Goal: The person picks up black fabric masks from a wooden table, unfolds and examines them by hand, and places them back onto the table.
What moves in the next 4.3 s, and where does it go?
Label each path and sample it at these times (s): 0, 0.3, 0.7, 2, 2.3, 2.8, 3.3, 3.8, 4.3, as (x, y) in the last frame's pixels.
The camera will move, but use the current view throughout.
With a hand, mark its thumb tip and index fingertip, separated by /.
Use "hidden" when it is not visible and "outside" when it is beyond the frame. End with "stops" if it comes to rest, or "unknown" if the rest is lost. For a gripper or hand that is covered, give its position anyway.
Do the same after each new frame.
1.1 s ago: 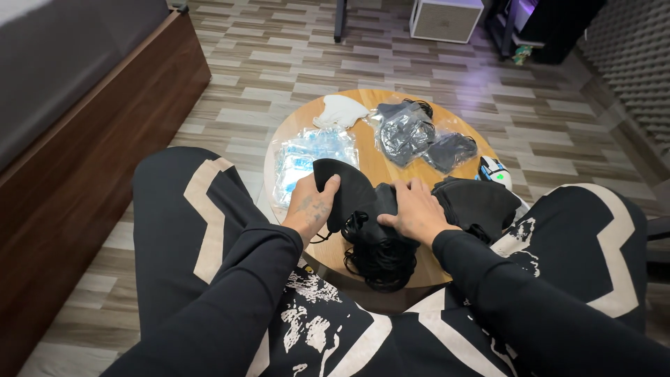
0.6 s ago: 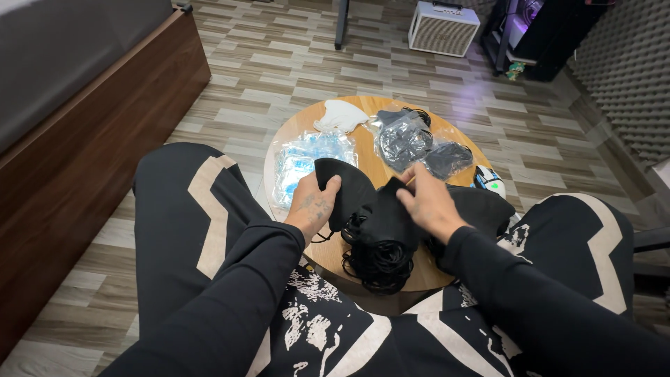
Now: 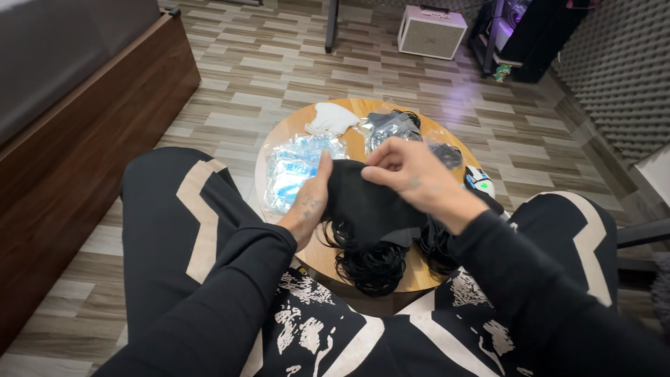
stack of black fabric masks: (341, 188) (364, 199) (351, 202) (355, 195) (353, 197) (351, 197) (353, 195) (350, 182) (372, 207)
black fabric mask: hidden hidden hidden hidden hidden (396, 209) (400, 198) (391, 216) (379, 207)
left hand: (345, 140)/(350, 178) (358, 178)/(358, 194) (333, 179)/(338, 185) (340, 173)/(339, 182) (337, 175)/(337, 183) (335, 177)/(336, 186) (341, 175)/(344, 186) (351, 170)/(354, 184) (375, 184)/(378, 199)
right hand: (365, 174)/(368, 161) (386, 146)/(386, 143) (457, 180)/(470, 172) (379, 235)/(393, 199) (382, 219)/(394, 198) (397, 208)/(405, 199) (412, 182)/(413, 177) (402, 186)/(403, 178) (376, 178)/(386, 176)

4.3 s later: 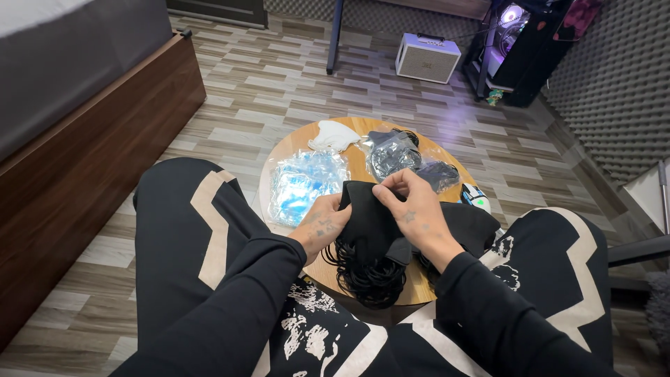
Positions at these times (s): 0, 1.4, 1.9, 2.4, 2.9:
stack of black fabric masks: (368, 218) (375, 218) (366, 214) (343, 197) (342, 196)
left hand: (372, 195)/(374, 210) (355, 177)/(362, 178) (356, 193)/(354, 203) (333, 185)/(327, 189) (333, 186)/(328, 189)
right hand: (372, 189)/(382, 189) (388, 194)/(380, 201) (395, 187)/(389, 194) (376, 243)/(385, 217) (380, 233)/(392, 209)

